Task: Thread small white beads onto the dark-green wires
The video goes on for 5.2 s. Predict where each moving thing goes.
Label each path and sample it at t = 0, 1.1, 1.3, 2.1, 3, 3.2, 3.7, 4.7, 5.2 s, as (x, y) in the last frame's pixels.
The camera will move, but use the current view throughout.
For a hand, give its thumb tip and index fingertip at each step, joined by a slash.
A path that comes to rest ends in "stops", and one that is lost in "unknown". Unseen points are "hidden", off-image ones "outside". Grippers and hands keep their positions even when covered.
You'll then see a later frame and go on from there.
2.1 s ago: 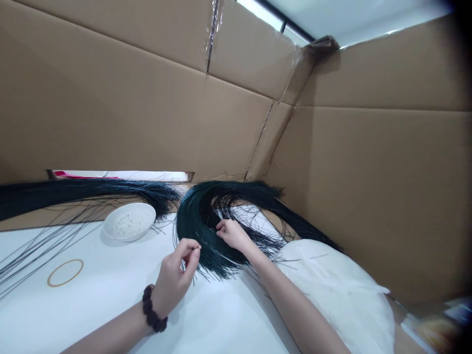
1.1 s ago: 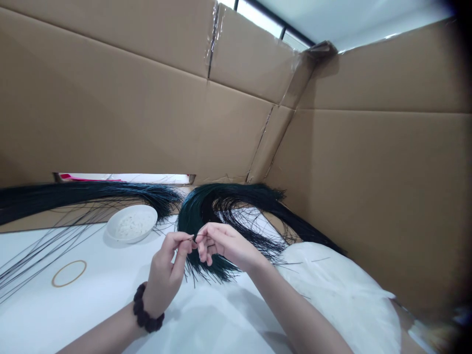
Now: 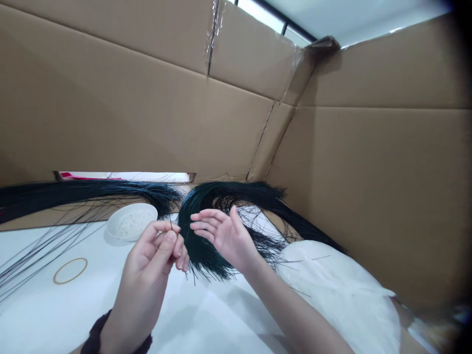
thin dark-green wire: (182, 230) (170, 224) (183, 220) (148, 276) outside outside outside outside outside
left hand: (178, 231)/(178, 235) (117, 195)/(108, 192) (115, 191)/(105, 191) (106, 256)/(111, 251) (127, 301)/(130, 316) (127, 301)/(133, 314) (135, 308)/(146, 319) (125, 301)/(137, 294) (122, 306)/(129, 305)
right hand: (233, 203)/(203, 216) (243, 200)/(209, 220) (274, 190)/(235, 210) (293, 196)/(296, 197) (127, 290)/(123, 299) (121, 295)/(124, 285) (125, 284)/(132, 286) (123, 292)/(126, 300) (125, 313)/(124, 326)

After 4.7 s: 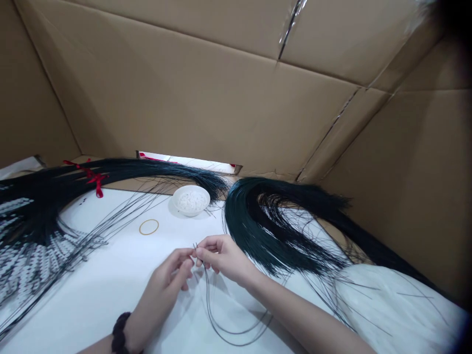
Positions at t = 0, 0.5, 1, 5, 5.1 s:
thin dark-green wire: (220, 329) (225, 319) (232, 314) (200, 261) (200, 258)
left hand: (194, 260)/(199, 258) (191, 264)/(195, 265) (183, 259)/(180, 263) (196, 202)/(193, 205) (198, 202)/(196, 200)
right hand: (194, 252)/(195, 260) (192, 270)/(190, 279) (196, 251)/(203, 260) (207, 262)/(203, 271) (207, 262)/(203, 271)

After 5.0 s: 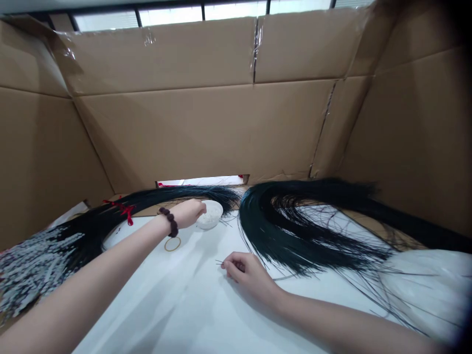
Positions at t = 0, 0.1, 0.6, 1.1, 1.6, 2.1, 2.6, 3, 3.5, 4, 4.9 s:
thin dark-green wire: (221, 263) (220, 260) (219, 262) (219, 261) (219, 261) (218, 263) (219, 263) (214, 281) stops
left hand: (209, 209)/(207, 214) (211, 211)/(210, 210) (210, 215)/(210, 211) (211, 211)/(211, 208) (210, 208)/(209, 208) (209, 207)/(208, 209) (211, 205)/(210, 207) (223, 245)/(225, 251) (223, 230)/(224, 235) unknown
right hand: (227, 263)/(225, 273) (227, 263)/(225, 273) (226, 264)/(226, 275) (227, 265)/(224, 273) (225, 264)/(223, 273) (226, 265)/(224, 275) (227, 266)/(224, 274) (223, 281)/(218, 289) stops

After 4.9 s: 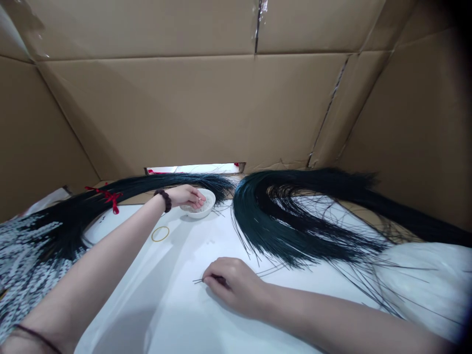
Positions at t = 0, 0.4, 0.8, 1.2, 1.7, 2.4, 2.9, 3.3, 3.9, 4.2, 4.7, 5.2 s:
left hand: (203, 202)/(205, 202) (198, 198)/(201, 199) (204, 231)/(204, 240) (204, 232)/(205, 238) (199, 235)/(208, 237) (204, 206)/(204, 205) (202, 196)/(200, 201) (203, 198)/(200, 198) (199, 196)/(198, 197) (195, 214)/(196, 214) (193, 234)/(197, 240) (187, 236)/(192, 236)

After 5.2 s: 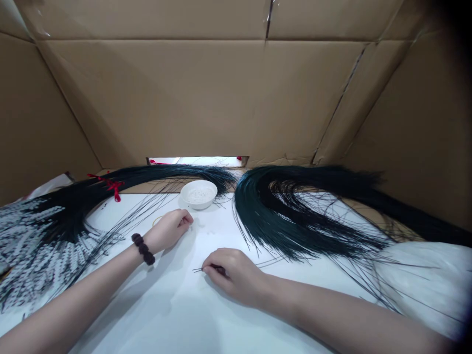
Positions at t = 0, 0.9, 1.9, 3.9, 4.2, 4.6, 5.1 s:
thin dark-green wire: (198, 269) (199, 269) (200, 268) (200, 265) (208, 246) (211, 238) (209, 234)
left hand: (188, 225)/(192, 225) (215, 230)/(218, 236) unknown
right hand: (209, 270)/(204, 277) (210, 269)/(206, 278) (212, 269)/(206, 278) (211, 266)/(205, 275) (213, 250)/(211, 258) (212, 240)/(213, 248) (211, 235)/(211, 240)

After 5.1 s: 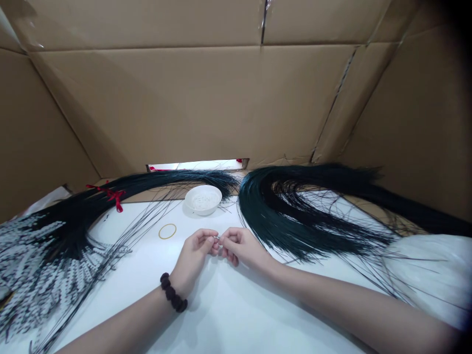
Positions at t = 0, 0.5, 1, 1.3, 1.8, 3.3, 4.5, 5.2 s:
right hand: (221, 242)/(221, 246) (226, 249)/(224, 252) (223, 250)/(223, 254) (224, 251)/(223, 254) (224, 251)/(223, 255) (224, 249)/(224, 252) (220, 238)/(221, 241) (223, 240)/(219, 241)

